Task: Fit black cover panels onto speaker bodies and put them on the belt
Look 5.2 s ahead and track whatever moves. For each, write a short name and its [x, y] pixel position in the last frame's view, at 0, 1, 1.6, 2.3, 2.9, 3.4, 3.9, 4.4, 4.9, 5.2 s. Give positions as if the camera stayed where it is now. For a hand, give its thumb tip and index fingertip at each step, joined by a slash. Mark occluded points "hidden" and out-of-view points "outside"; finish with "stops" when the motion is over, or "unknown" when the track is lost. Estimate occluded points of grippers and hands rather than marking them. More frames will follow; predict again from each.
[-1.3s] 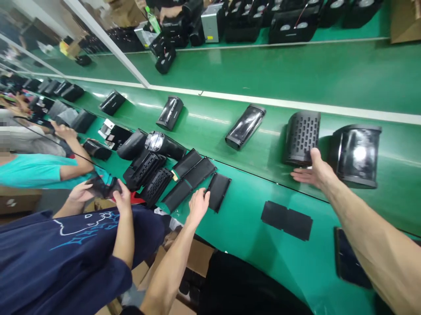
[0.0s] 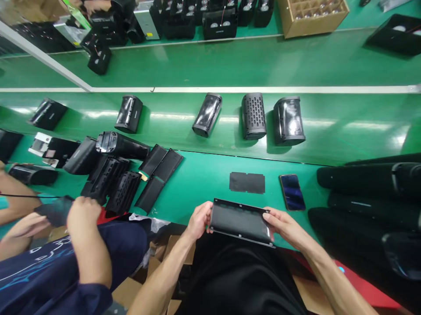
curved black cover panel: [241, 222] [237, 213] [237, 212] [239, 212] [240, 212] [240, 208] stops
left hand: [212, 204]/[216, 212] [217, 199]/[222, 198] [219, 198]/[223, 196] [219, 198]/[224, 196] [216, 199]/[221, 197] [214, 200]/[219, 198] [217, 207]/[216, 200] stops
right hand: [262, 215]/[262, 220] [250, 202]/[253, 206] [244, 199]/[244, 202] [249, 199]/[248, 201] [259, 203]/[261, 190] [264, 210]/[263, 215] [264, 209]/[264, 216] [262, 208]/[261, 214] [262, 206]/[262, 215] [263, 206]/[265, 216]

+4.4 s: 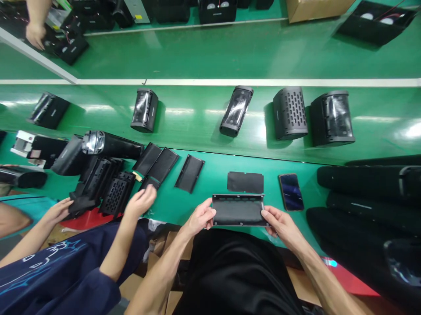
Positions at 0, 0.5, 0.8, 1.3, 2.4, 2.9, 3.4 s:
black speaker body: [332, 118] [332, 118] [332, 118] [332, 118] [332, 118] [351, 95] hidden
curved black cover panel: [238, 211] [238, 210] [238, 208] [241, 206] [227, 205] [201, 195] [200, 201]
left hand: [216, 210]/[217, 202] [217, 209]/[217, 202] [217, 209]/[216, 200] [217, 208]/[220, 200] [219, 187]/[241, 211] [189, 182]/[217, 195] [191, 188]/[217, 200]
right hand: [261, 210]/[259, 215] [260, 209]/[261, 216] [261, 208]/[263, 217] [268, 203]/[262, 208] [286, 151]/[290, 147] [332, 107]/[345, 102] unknown

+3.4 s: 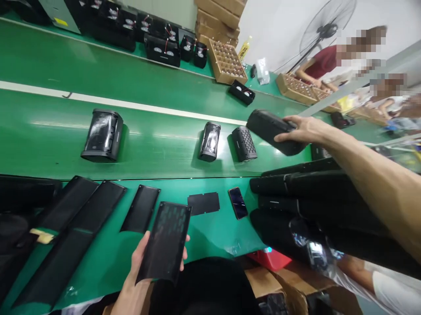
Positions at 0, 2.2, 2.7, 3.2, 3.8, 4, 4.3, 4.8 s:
black speaker body: hidden [252, 211] [248, 227] [244, 240] [221, 266] [214, 271] [191, 300] [178, 314]
curved black cover panel: [164, 242] [167, 251] [167, 256] [170, 252] [178, 242] [178, 245] [180, 246] [179, 254]
left hand: [150, 230]/[184, 235] [150, 237]/[186, 233] [148, 245]/[185, 235] [152, 246]/[184, 232] [159, 243]/[191, 230] [157, 249]/[190, 230] [163, 250]/[191, 230] [171, 256]/[187, 226]

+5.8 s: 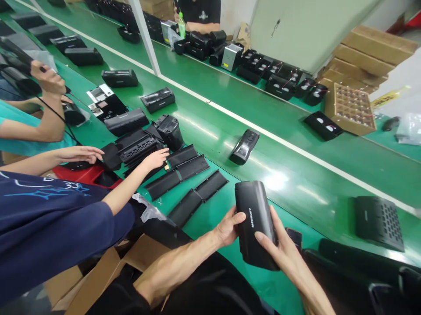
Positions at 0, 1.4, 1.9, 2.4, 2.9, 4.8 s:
black speaker body: [257, 224] [262, 263] [268, 263] [285, 234] [272, 265] [260, 260]
curved black cover panel: [239, 224] [261, 271] [269, 265] [298, 242] [271, 278] [261, 260]
left hand: [246, 216]/[249, 207] [229, 236]/[223, 226] [184, 166]/[193, 174] [250, 245]/[250, 218] [227, 258]/[229, 227] unknown
right hand: [258, 235]/[272, 210] [268, 270]/[261, 261] [264, 259]/[257, 256] [270, 256]/[258, 236] [285, 284]/[268, 260] [268, 259]/[264, 259]

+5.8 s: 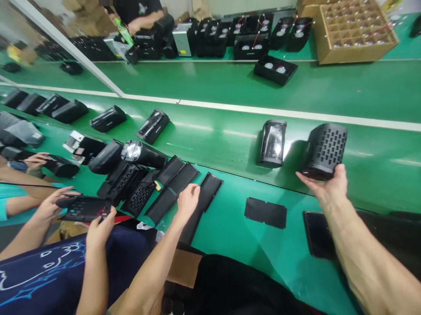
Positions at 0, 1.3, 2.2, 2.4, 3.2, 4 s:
black speaker body: [324, 151] [357, 158] stops
curved black cover panel: [331, 151] [380, 163] stops
curved black cover panel: [209, 191] [248, 226] [255, 249] [255, 246] [254, 239] [256, 239]
left hand: [200, 187]/[200, 187] [229, 213]/[220, 217] [228, 227]/[231, 227] [227, 227]/[230, 228] [230, 227]/[228, 227] [231, 228]/[228, 228]
right hand: [339, 159]/[319, 158] [280, 237]/[270, 227] [293, 257]/[283, 247] [290, 253]/[282, 240] [280, 240]/[276, 233] [282, 238]/[277, 232]

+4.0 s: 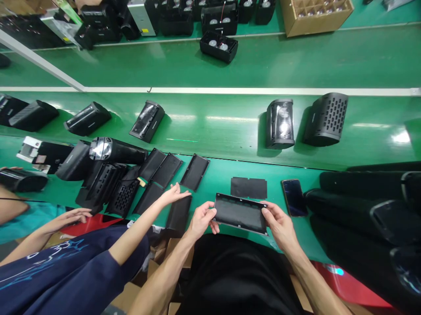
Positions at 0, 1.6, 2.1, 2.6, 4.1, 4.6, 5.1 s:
black speaker body: [280, 124] [271, 123] [269, 146] [267, 191] [223, 235] [226, 230] [232, 224]
curved black cover panel: [241, 214] [216, 191] [213, 194] [219, 204] [218, 223] [225, 213] [229, 214]
left hand: [217, 209]/[216, 210] [198, 179]/[221, 183] [198, 181]/[224, 186] [204, 192]/[230, 199] [215, 206]/[229, 199] [224, 204]/[234, 192] [225, 197]/[239, 194]
right hand: [263, 208]/[259, 204] [272, 133]/[286, 124] unknown

